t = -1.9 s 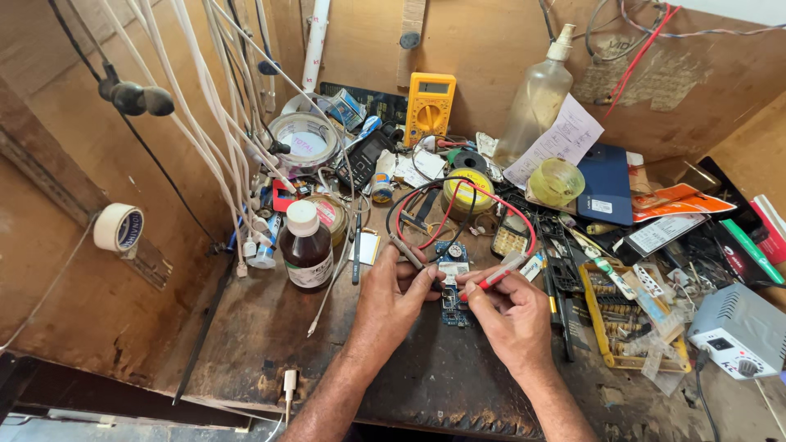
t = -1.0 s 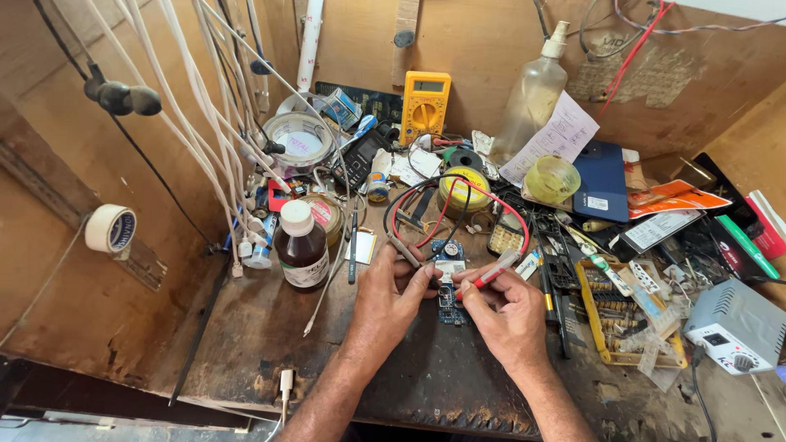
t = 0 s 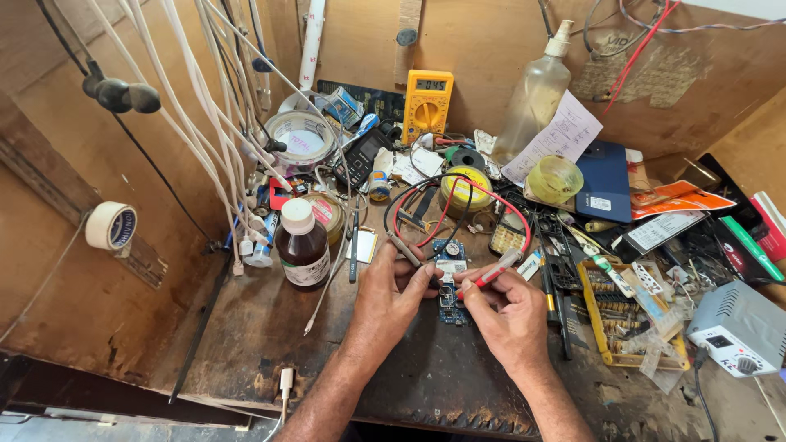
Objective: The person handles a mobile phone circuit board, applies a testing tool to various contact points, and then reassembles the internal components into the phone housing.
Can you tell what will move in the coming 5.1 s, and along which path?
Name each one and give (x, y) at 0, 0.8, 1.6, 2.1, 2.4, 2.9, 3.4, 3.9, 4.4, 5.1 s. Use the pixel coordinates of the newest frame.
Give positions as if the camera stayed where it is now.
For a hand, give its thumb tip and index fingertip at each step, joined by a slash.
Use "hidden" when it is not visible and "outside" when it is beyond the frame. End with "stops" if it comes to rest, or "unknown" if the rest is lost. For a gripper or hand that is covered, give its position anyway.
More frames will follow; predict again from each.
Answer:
blue phone circuit board with screen: (451, 281) (451, 281) (451, 281) (451, 281) (451, 281) (451, 281) (451, 281) (466, 263) (456, 265) (459, 233)
red multimeter probe: (493, 273) (491, 273) (495, 271) (493, 274) (493, 272) (454, 243) (407, 178) stops
black multimeter probe: (408, 253) (407, 253) (408, 250) (408, 252) (406, 251) (448, 245) (394, 193) stops
small silver metal shield cover: hidden hidden hidden hidden hidden hidden hidden (510, 259) (503, 267) (493, 277)
left hand: (428, 266)/(420, 258) (428, 266)/(420, 259) (429, 266)/(421, 257) (429, 266)/(421, 257) (430, 266)/(422, 257) (461, 262)/(450, 257) (428, 203)/(393, 175) (472, 283)/(433, 244) (456, 262)/(432, 252) (457, 247)/(461, 221)
right hand: (469, 285)/(463, 280) (466, 286)/(461, 281) (468, 284)/(463, 279) (469, 285)/(464, 281) (468, 283)/(463, 278) (463, 281)/(462, 262) (491, 264)/(495, 261) (564, 260)/(563, 258) (504, 268)/(519, 238) (497, 276)/(499, 263)

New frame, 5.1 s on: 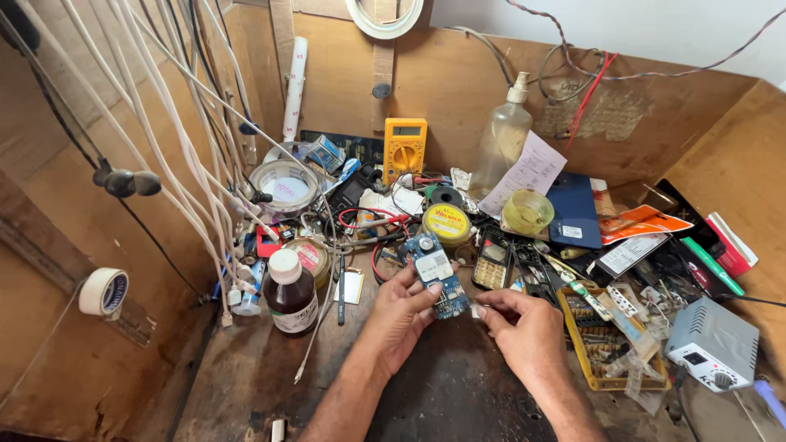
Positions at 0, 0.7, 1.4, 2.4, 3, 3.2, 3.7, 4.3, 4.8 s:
blue phone circuit board with screen: (436, 275) (430, 276) (436, 282) (431, 286) (430, 286) (432, 287) (434, 287) (438, 307) (450, 281)
small silver metal shield cover: (476, 312) (485, 317) (441, 294) (426, 300) (423, 303) (423, 303) (427, 303) (425, 307) (448, 259)
left hand: (439, 286)/(441, 260) (410, 266)/(435, 257) (421, 275)/(438, 260) (415, 273)/(437, 259) (414, 271)/(437, 266) (415, 271)/(439, 269) (409, 270)/(443, 267) (414, 267)/(461, 286) (407, 264)/(437, 268)
right hand: (480, 310)/(482, 298) (486, 324)/(489, 310) (445, 302)/(444, 291) (430, 293)/(429, 288) (424, 297)/(428, 288) (424, 298)/(427, 288) (424, 297)/(440, 275) (460, 270)/(472, 260) (481, 288)/(479, 288)

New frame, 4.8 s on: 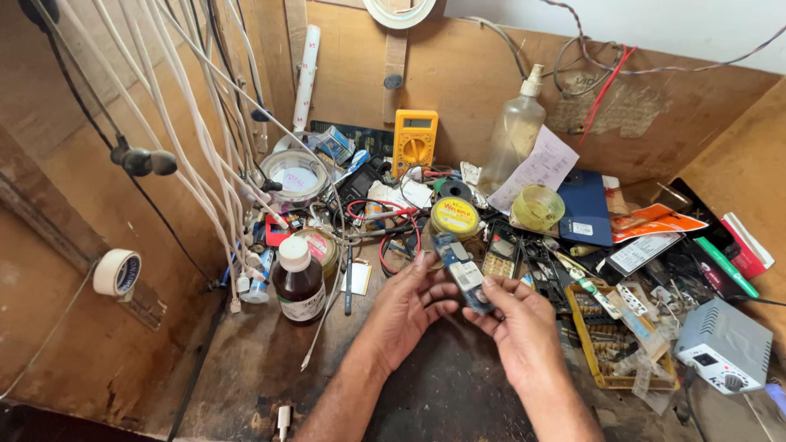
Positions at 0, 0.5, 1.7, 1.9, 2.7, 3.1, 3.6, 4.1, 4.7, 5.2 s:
blue phone circuit board with screen: (463, 273) (442, 286) stops
small silver metal shield cover: (459, 252) (444, 263) (442, 262) (442, 263) (439, 263) (440, 265) stops
left hand: (419, 254)/(448, 259) (419, 262)/(444, 259) (421, 261)/(435, 255) (419, 259)/(435, 256) (422, 262)/(436, 255) (427, 263)/(440, 256) (425, 257)/(439, 250) (426, 263)/(438, 250) (426, 262)/(439, 251) (424, 262)/(436, 244)
right hand: (492, 281)/(490, 281) (464, 288)/(464, 287) (459, 270)/(467, 256) (454, 278)/(455, 259) (456, 281)/(448, 268) (452, 282)/(455, 259) (475, 279)/(465, 265) (463, 282)/(460, 268) (457, 283)/(463, 260) (465, 281)/(465, 265)

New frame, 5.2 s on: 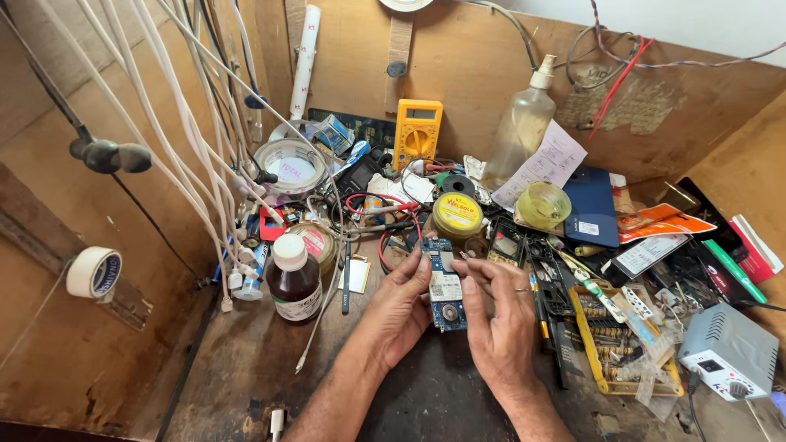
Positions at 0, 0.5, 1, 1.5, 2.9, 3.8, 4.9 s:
blue phone circuit board with screen: (445, 285) (445, 285) (442, 285) (440, 286) (441, 284) (452, 302) (454, 299)
small silver metal shield cover: (447, 262) (449, 262) (446, 260) (447, 261) (444, 260) (460, 277) (458, 276)
left hand: (424, 258)/(437, 240) (429, 261)/(441, 247) (425, 259)/(436, 243) (418, 259)/(439, 243) (419, 256)/(442, 252) (454, 274)/(456, 264) (451, 274)/(453, 264)
right hand: (468, 281)/(468, 264) (462, 279)/(466, 259) (455, 290)/(456, 269) (446, 298)/(452, 270) (465, 283)/(473, 259) (472, 277)/(470, 275) (484, 287)/(487, 280)

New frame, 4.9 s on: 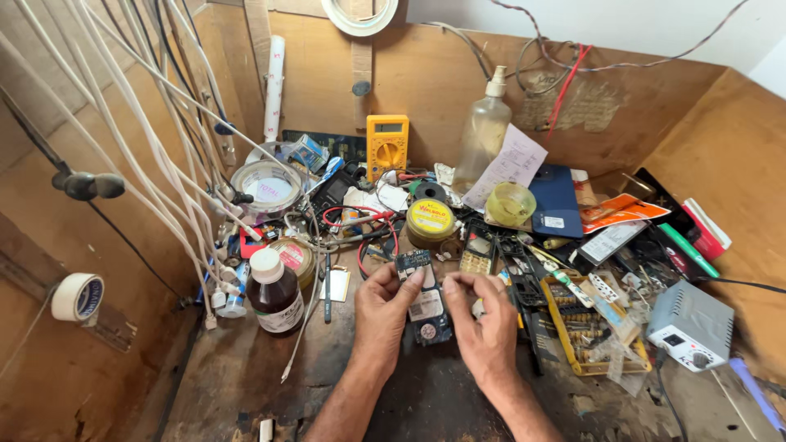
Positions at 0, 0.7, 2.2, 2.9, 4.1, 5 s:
blue phone circuit board with screen: (424, 298) (415, 295) (477, 279) (542, 280) (530, 276) (478, 283)
small silver metal shield cover: (426, 276) (411, 274) (463, 297) hidden hidden hidden
black phone housing: hidden hidden (518, 243) (518, 243) (512, 244) (429, 268)
left hand: (419, 274)/(421, 266) (403, 269)/(394, 248) (445, 291)/(442, 281) (491, 242)/(483, 243) (488, 255)/(477, 239) (415, 264)/(414, 240)
right hand: (449, 285)/(453, 278) (436, 307)/(449, 276) (481, 294)/(478, 267) (523, 289)/(551, 268) (507, 287)/(536, 268) (461, 291)/(490, 264)

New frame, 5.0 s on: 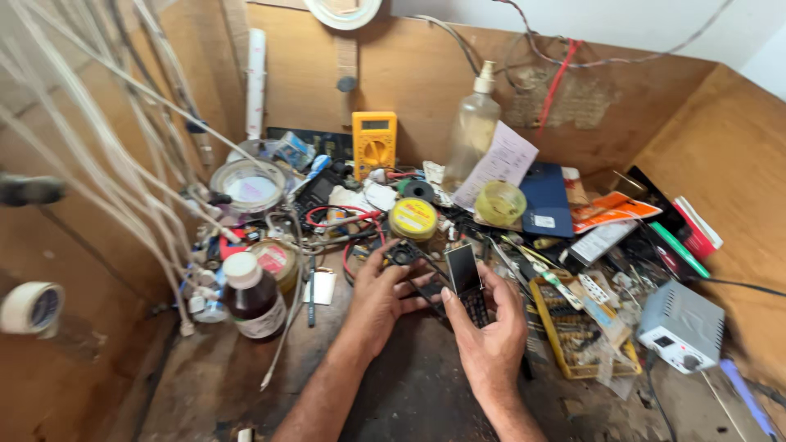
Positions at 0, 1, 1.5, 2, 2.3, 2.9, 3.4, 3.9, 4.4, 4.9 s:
blue phone circuit board with screen: (467, 285) (431, 270) (434, 273) (435, 280) (429, 284) (431, 283) (428, 289) (428, 288) (421, 284) (420, 296)
black phone housing: (416, 270) (423, 277) (425, 279) (429, 286) (424, 289) (434, 280) (431, 286) (429, 292) (420, 289) (420, 299)
left hand: (403, 265)/(403, 240) (388, 246)/(410, 248) (391, 249)/(416, 245) (404, 254)/(414, 250) (414, 266)/(408, 249) (412, 266)/(408, 246) (415, 265)/(416, 249) (416, 269)/(411, 245) (412, 265)/(405, 245) (408, 268)/(396, 247)
right hand: (449, 293)/(479, 266) (419, 290)/(442, 261) (422, 294)/(440, 265) (418, 302)/(445, 264) (419, 310)/(446, 265) (441, 291)/(448, 281) (436, 290)/(445, 279) (440, 290)/(447, 280) (469, 261)/(486, 254) (448, 273)/(490, 249)

